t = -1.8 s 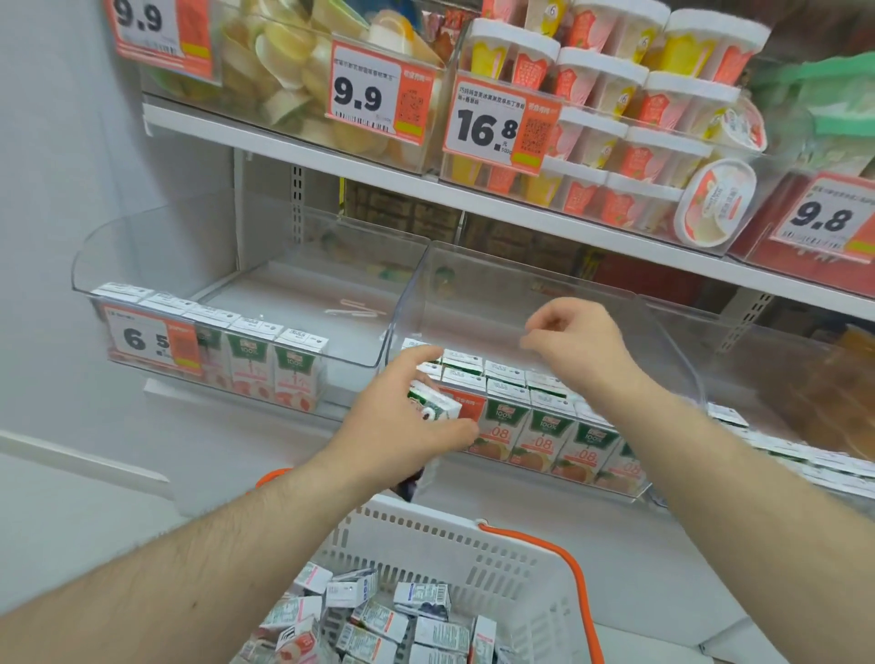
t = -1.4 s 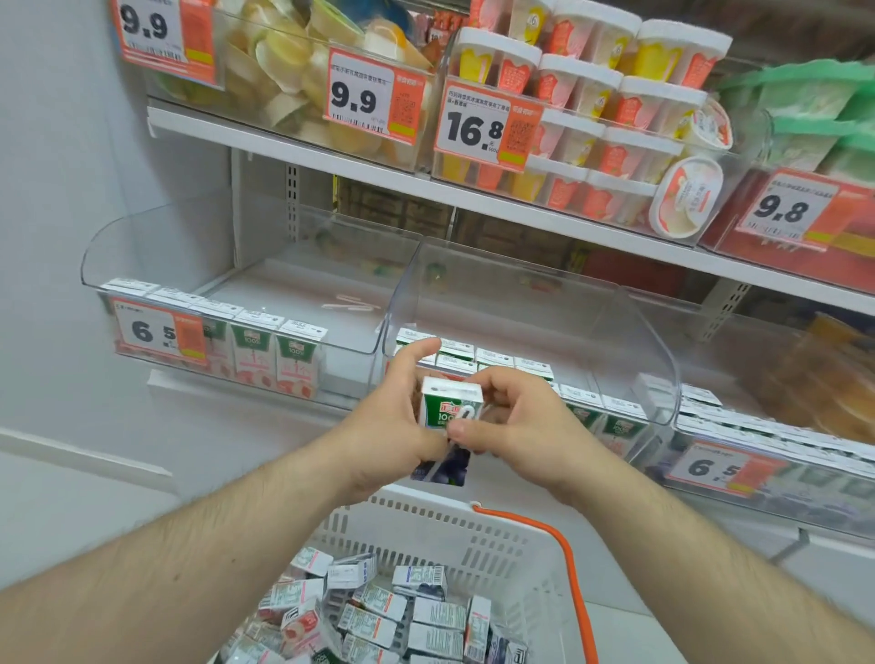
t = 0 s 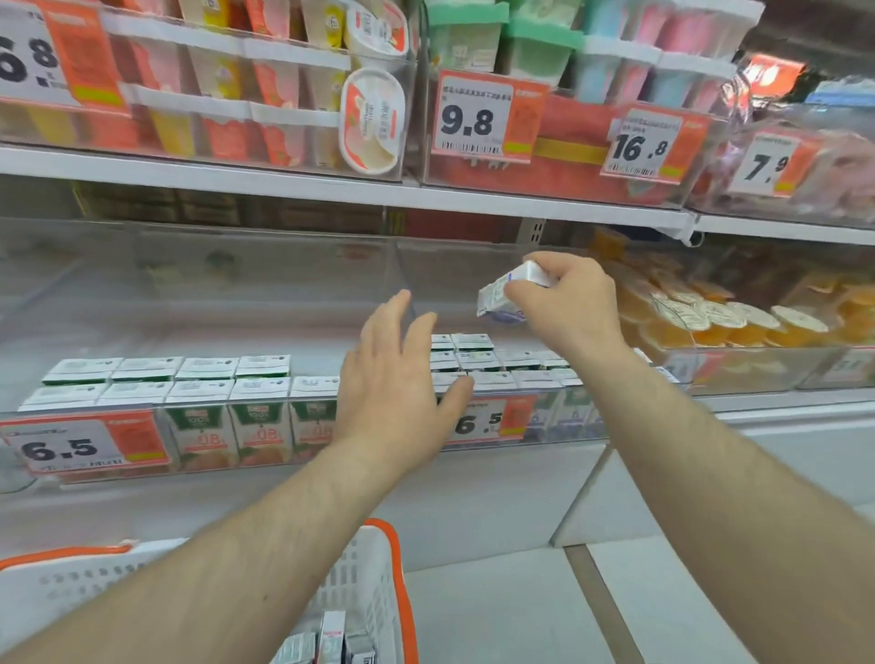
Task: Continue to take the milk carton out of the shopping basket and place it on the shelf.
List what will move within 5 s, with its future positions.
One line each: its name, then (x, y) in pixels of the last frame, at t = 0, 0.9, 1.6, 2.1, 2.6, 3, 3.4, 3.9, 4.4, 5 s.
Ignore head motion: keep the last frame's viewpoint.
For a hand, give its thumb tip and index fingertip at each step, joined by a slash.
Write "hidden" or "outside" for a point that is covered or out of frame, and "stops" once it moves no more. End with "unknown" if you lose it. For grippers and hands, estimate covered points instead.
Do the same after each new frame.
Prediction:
green-topped grape drink carton: (511, 293) (510, 341) (502, 345) (502, 345) (502, 345) (502, 345) (502, 345) (502, 345) hidden hidden
green-topped peach drink carton: hidden hidden outside outside outside (292, 657) (224, 585) (129, 529) outside outside
green-topped peach drink carton: hidden hidden outside outside outside (222, 659) (73, 589) outside outside outside
left hand: (467, 370)/(427, 308) (466, 368)/(418, 308) (221, 587)/(233, 561) outside outside outside/(225, 649) (101, 566)/(143, 542) outside outside outside
right hand: (515, 283)/(508, 281) (476, 304)/(488, 330) (273, 562)/(297, 579) outside outside (299, 650)/(290, 642) (233, 572)/(208, 583) (139, 544)/(177, 475) outside outside

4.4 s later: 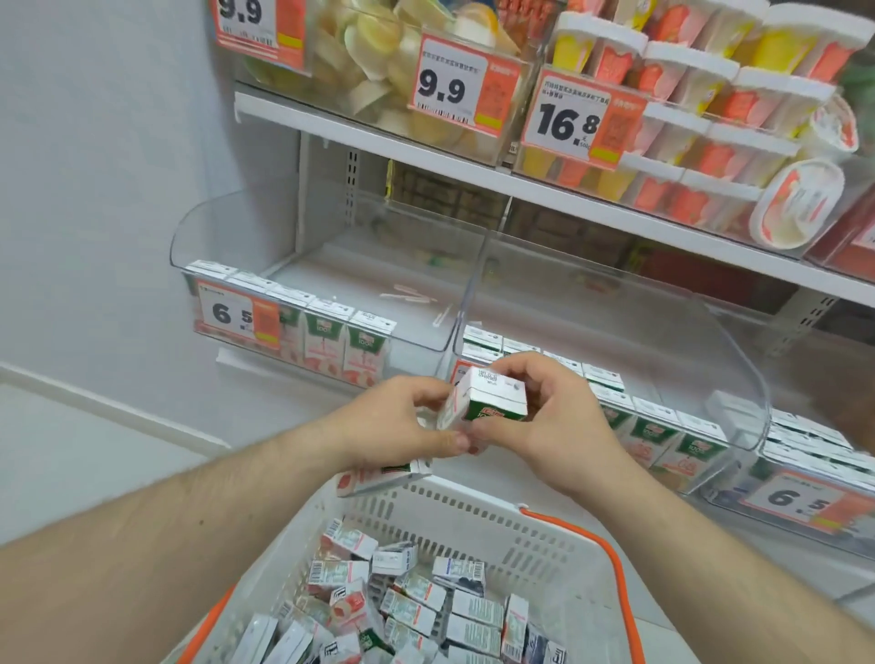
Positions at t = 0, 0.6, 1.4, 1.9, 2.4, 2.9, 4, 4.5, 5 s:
green-topped peach drink carton: (483, 404) (412, 275) (411, 360) stops
green-topped peach drink carton: (383, 475) (327, 421) (342, 410) (343, 407) (346, 398) (370, 346) (230, 262) stops
left hand: (472, 441)/(484, 414) (380, 340)/(380, 372) (363, 316)/(383, 367) (363, 317)/(382, 366) (343, 298)/(376, 335) (340, 262)/(385, 286) (237, 274)/(171, 270) (238, 278)/(169, 272) (285, 298)/(261, 267)
right hand: (469, 433)/(484, 382) (412, 237)/(421, 253) (364, 310)/(403, 349) (337, 280)/(378, 361) (339, 256)/(378, 287) (359, 373)/(362, 327) (243, 262)/(239, 275) (237, 235)/(230, 296) (315, 266)/(317, 278)

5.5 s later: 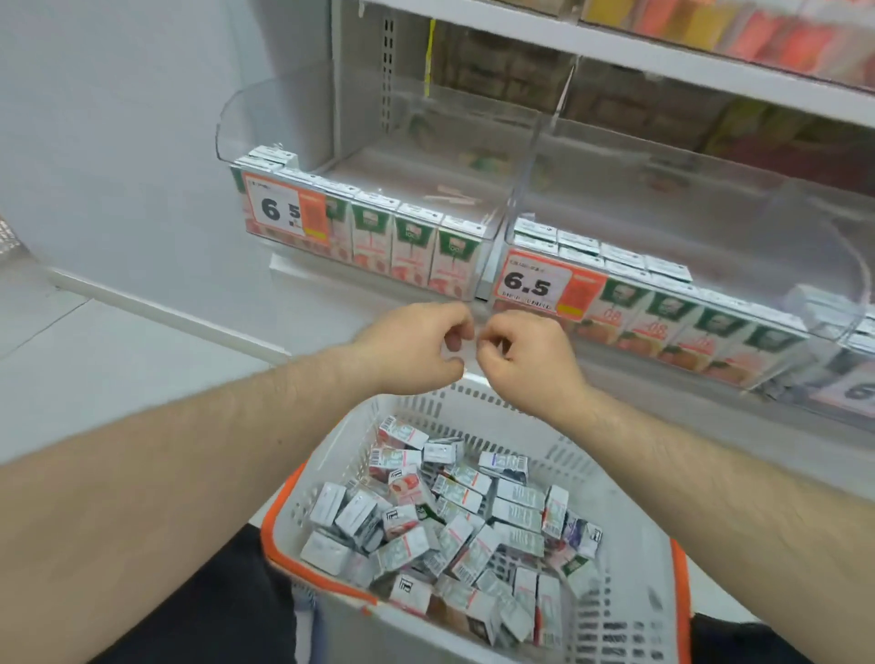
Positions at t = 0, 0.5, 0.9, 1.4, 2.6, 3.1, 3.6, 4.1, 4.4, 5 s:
green-topped peach drink carton: hidden (478, 551) (469, 562) (499, 509) (536, 304) (488, 246) (389, 172) (337, 147) (300, 156) (306, 163)
green-topped grape drink carton: (358, 513) (358, 513) (392, 471) (436, 415) (420, 361) (375, 312) (325, 256) (295, 261) (303, 259) (306, 259)
left hand: (457, 361)/(466, 341) (407, 495)/(400, 475) (376, 516)/(380, 486) (435, 402)/(439, 386) (499, 330)/(495, 279) (482, 282)/(469, 242) (403, 222)/(403, 187) (303, 174)/(309, 207) (311, 172)/(316, 203) (282, 164)/(307, 209)
right hand: (487, 340)/(482, 351) (493, 499)/(499, 510) (466, 529)/(480, 518) (513, 515)/(516, 477) (532, 333)/(569, 229) (445, 254)/(491, 216) (387, 197)/(393, 180) (338, 147)/(351, 146) (314, 177)/(316, 181) (322, 167)/(338, 179)

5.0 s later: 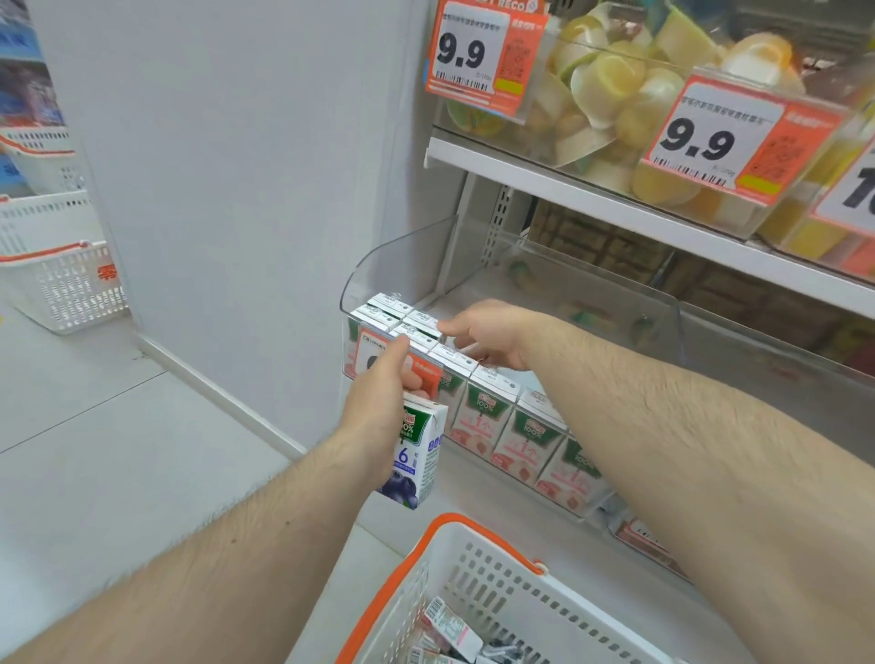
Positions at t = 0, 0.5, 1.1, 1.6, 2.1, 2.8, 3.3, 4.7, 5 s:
green-topped grape drink carton: (413, 452) (540, 506) outside outside outside outside hidden hidden hidden
left hand: (407, 335)/(419, 382) (517, 363)/(569, 426) outside/(866, 649) outside outside outside outside outside outside
right hand: (437, 326)/(447, 335) (585, 488)/(598, 451) outside outside outside outside outside outside outside

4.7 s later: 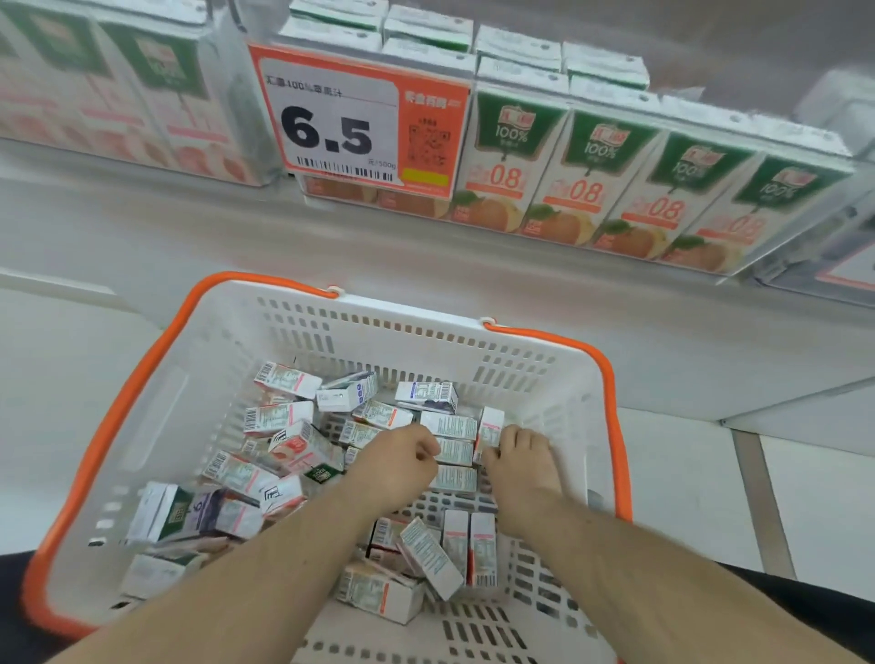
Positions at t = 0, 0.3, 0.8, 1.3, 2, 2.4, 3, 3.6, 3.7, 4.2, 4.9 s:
green-topped grape drink carton: hidden (498, 417) (501, 355) (547, 375) (825, 245) outside outside outside outside hidden hidden
green-topped peach drink carton: hidden (493, 449) (451, 457) (425, 450) (576, 392) hidden hidden hidden (823, 377) outside (682, 356)
left hand: (427, 452)/(441, 448) (452, 421)/(451, 431) (484, 327)/(506, 345) (530, 405)/(562, 308) (745, 283)/(766, 214) outside outside outside outside outside (638, 407)/(699, 260)
right hand: (515, 507)/(502, 446) (490, 485)/(507, 406) (469, 487)/(504, 344) (511, 398)/(527, 285) (811, 286)/outside outside outside outside outside outside (631, 379)/(715, 191)

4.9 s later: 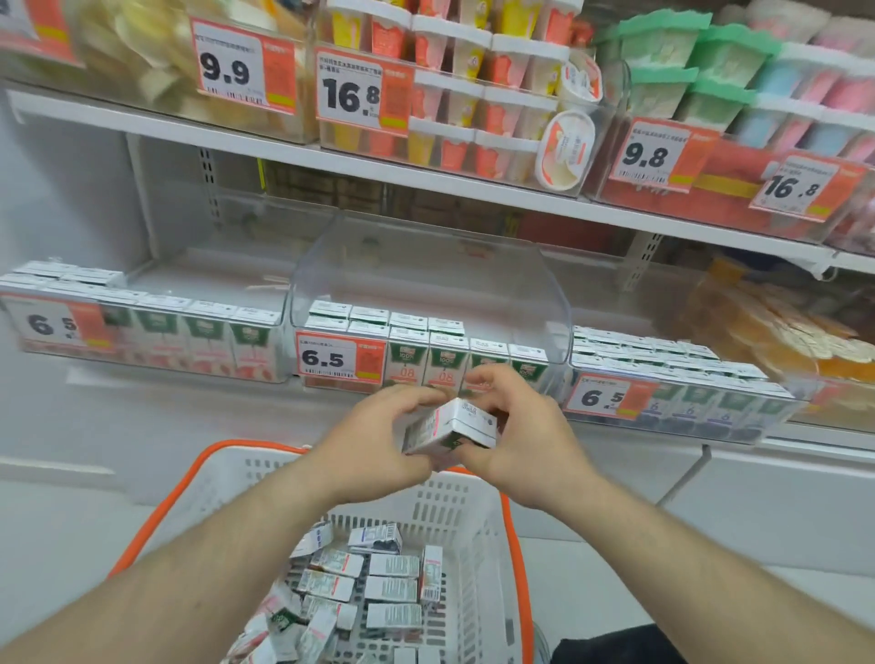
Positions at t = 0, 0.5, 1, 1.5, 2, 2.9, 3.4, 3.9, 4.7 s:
green-topped peach drink carton: (450, 430) (337, 357) (208, 275) (152, 275) (138, 284) stops
green-topped peach drink carton: hidden hidden hidden hidden hidden (212, 628) (241, 625) (261, 623) (279, 445)
white carton with purple print: (313, 538) (313, 538) (313, 538) (313, 538) (313, 538) (313, 538) (313, 538) (301, 546) (364, 454)
left hand: (452, 458)/(461, 401) (350, 395)/(358, 337) (132, 281)/(132, 276) (116, 286)/(122, 303) (126, 298)/(122, 304) (249, 477)/(254, 468) (249, 637)/(278, 617) (259, 635)/(280, 611) (256, 437)/(281, 421)
right hand: (447, 447)/(456, 380) (342, 393)/(355, 314) (223, 253)/(227, 278) (159, 284)/(169, 282) (161, 287)/(157, 304) (293, 445)/(296, 454) (350, 612)/(334, 594) (302, 574)/(305, 515) (364, 469)/(359, 444)

